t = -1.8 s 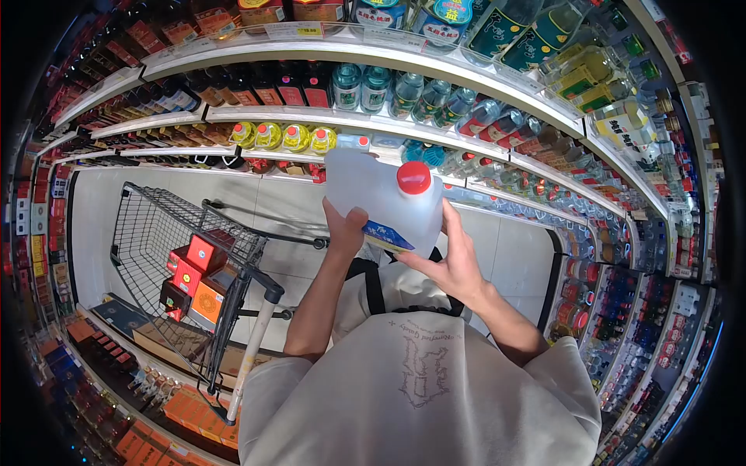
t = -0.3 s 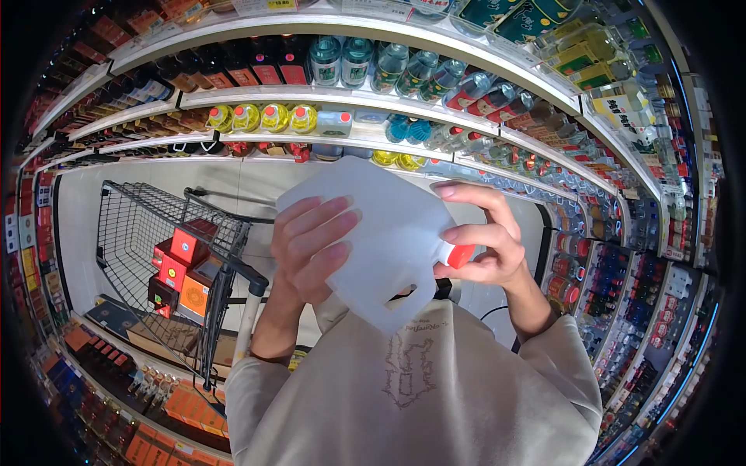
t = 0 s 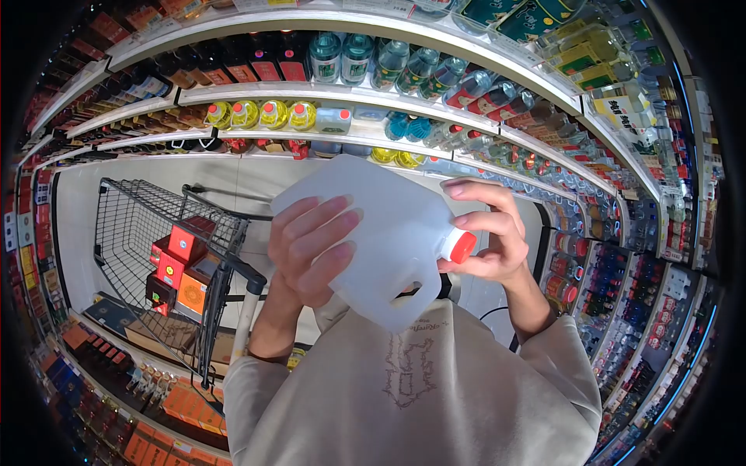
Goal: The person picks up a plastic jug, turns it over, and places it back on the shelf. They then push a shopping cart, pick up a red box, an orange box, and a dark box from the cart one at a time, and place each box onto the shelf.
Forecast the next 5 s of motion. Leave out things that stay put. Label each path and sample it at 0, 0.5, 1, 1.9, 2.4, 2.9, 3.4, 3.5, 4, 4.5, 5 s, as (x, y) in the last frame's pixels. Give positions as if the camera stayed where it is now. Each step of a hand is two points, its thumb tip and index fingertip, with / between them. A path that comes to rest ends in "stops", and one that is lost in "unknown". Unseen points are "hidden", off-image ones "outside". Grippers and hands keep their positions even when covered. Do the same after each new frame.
white plastic jug with red cap: (371, 236) (363, 242) (359, 248) (366, 276) (364, 280) (360, 252) (443, 260) (467, 271) (527, 324) (541, 352) (546, 366)
left hand: (353, 256)/(344, 247) (350, 263)/(338, 267) (350, 272)/(331, 281) (346, 272)/(316, 262) (358, 299)/(319, 249) (339, 292)/(322, 194) (426, 294)/(393, 211) (479, 309)/(444, 232) (554, 348)/(527, 305) (567, 380)/(542, 338) (568, 403)/(556, 372)
right hand: (430, 271)/(456, 221) (424, 281)/(455, 229) (419, 285)/(456, 237) (392, 268)/(393, 185) (376, 278)/(373, 227) (375, 284)/(393, 224) (460, 317)/(464, 243) (470, 318)/(470, 252) (520, 344)/(517, 297) (535, 365)/(529, 319) (534, 373)/(526, 319)

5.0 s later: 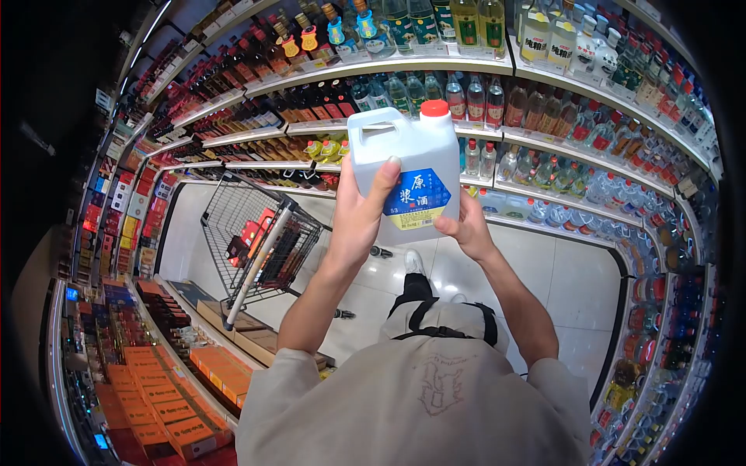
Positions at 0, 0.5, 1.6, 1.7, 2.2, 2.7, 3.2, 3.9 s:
white plastic jug with red cap: (407, 172) (409, 175) (409, 179) (408, 179) (407, 214) (427, 224) (415, 219) (396, 191)
left hand: (392, 160)/(381, 142) (397, 167)/(382, 148) (380, 169)/(387, 159) (372, 166)/(383, 155) (378, 256)/(372, 139) (394, 196)/(401, 156) (391, 200)/(386, 154) (375, 152)/(422, 143)
right hand: (434, 223)/(429, 179) (437, 231)/(432, 183) (433, 234)/(442, 195) (429, 238)/(442, 194) (438, 236)/(457, 187) (451, 228)/(473, 191) (450, 227)/(468, 188) (412, 261)/(431, 223)

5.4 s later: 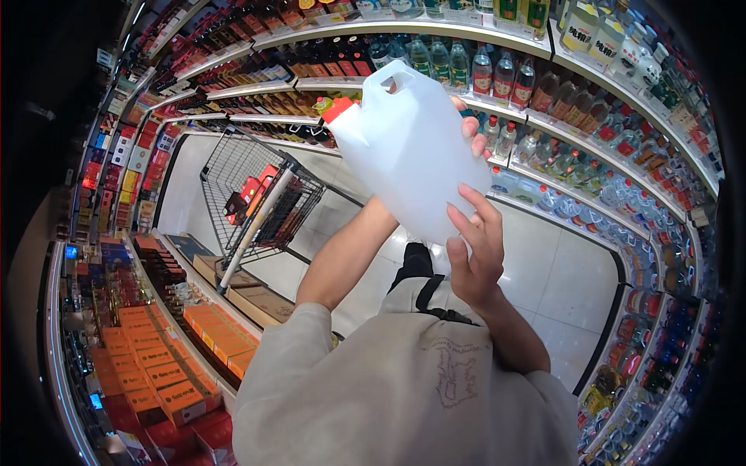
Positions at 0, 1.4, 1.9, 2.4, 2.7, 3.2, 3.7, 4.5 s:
white plastic jug with red cap: (410, 149) (423, 153) (443, 167) (392, 137) (364, 117) (353, 108) (334, 88) (324, 95)
left hand: (409, 113)/(455, 102) (422, 121)/(459, 118) (404, 108)/(454, 114) (357, 111)/(388, 113) (331, 108)/(365, 106) (332, 91)/(359, 84) (337, 68)/(347, 66) (325, 74)/(344, 69)
right hand: (445, 237)/(446, 209) (476, 194)/(485, 171) (468, 141)/(465, 118) (415, 133)/(414, 111) (387, 136)/(391, 110) (375, 142)/(378, 139) (352, 130)/(355, 129) (342, 142)/(346, 141)

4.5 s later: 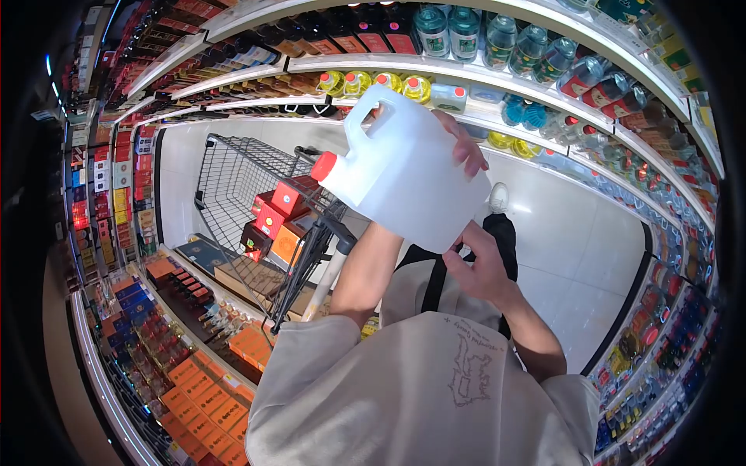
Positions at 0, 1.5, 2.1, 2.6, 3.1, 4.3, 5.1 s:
white plastic jug with red cap: (403, 170) (455, 181) (498, 161) (503, 145) (497, 133) (489, 105) (486, 101)
left hand: (410, 138)/(452, 130) (405, 155)/(456, 146) (478, 152)/(481, 129) (491, 153)/(496, 134) (491, 130)/(485, 123) (479, 105)/(480, 99) (479, 110)/(479, 92)
right hand: (445, 255)/(450, 250) (501, 199)/(478, 195) (504, 155)/(490, 145) (501, 134)/(486, 132) (496, 130)/(487, 128) (506, 121)/(499, 121) (506, 124)/(496, 127)

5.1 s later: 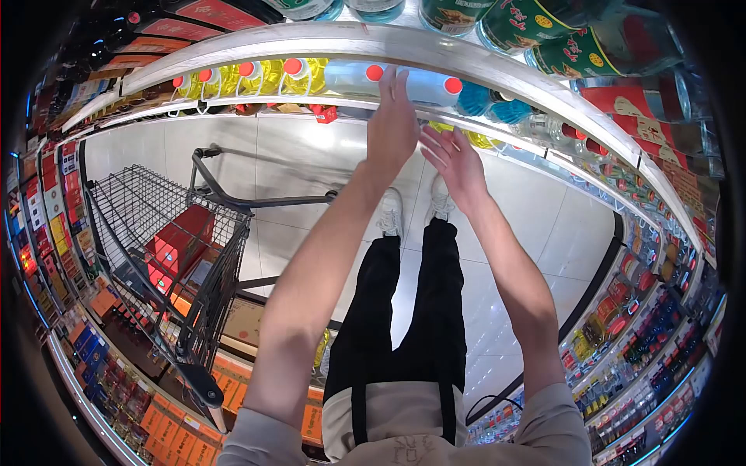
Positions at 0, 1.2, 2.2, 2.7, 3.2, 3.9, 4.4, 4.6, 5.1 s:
wire shopping cart: (170, 256) (170, 256) (179, 256) (178, 255) (171, 252) (155, 245) (149, 240) (147, 243) (142, 243)
left hand: (409, 106)/(410, 75) (346, 376)/(347, 368) (209, 423)/(215, 412) (206, 414)/(219, 413) (190, 401)/(203, 402) (161, 382)/(169, 383) (149, 372)/(158, 373) (144, 372)/(152, 373) (135, 365)/(143, 369)
right hand: (460, 128)/(441, 135) (482, 309)/(470, 314) (321, 408)/(322, 391) (186, 409)/(186, 399) (168, 380)/(192, 379) (157, 387)/(167, 382) (147, 379)/(154, 373) (144, 376)/(150, 369) (134, 366)/(139, 361)

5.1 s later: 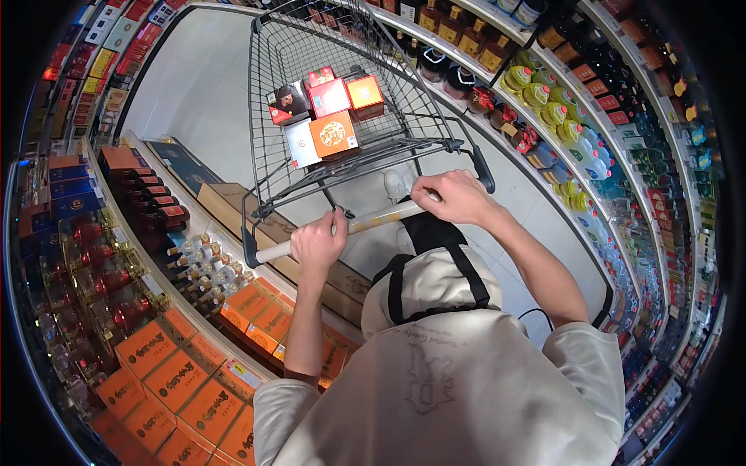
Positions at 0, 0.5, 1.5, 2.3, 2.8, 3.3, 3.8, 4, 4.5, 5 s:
wire shopping cart: (332, 111) (320, 91) (264, 62) (227, 54) (202, 36) (180, 28) (165, 31) (161, 32) (147, 30) (137, 29)
left hand: (339, 210)/(333, 227) (320, 190)/(315, 206) (258, 144)/(252, 153) (218, 82)/(216, 92) (197, 60)/(195, 69) (171, 54)/(170, 59) (152, 48)/(150, 52) (148, 45)/(147, 46) (135, 42)/(134, 45) (126, 42)/(125, 45)
right hand: (421, 197)/(422, 198) (399, 155)/(402, 157) (320, 94)/(321, 95) (269, 20)/(273, 30) (233, 13)/(245, 17) (202, 11)/(208, 14) (178, 10)/(185, 12) (171, 10)/(178, 11) (155, 12)/(161, 13) (142, 16)/(147, 17)

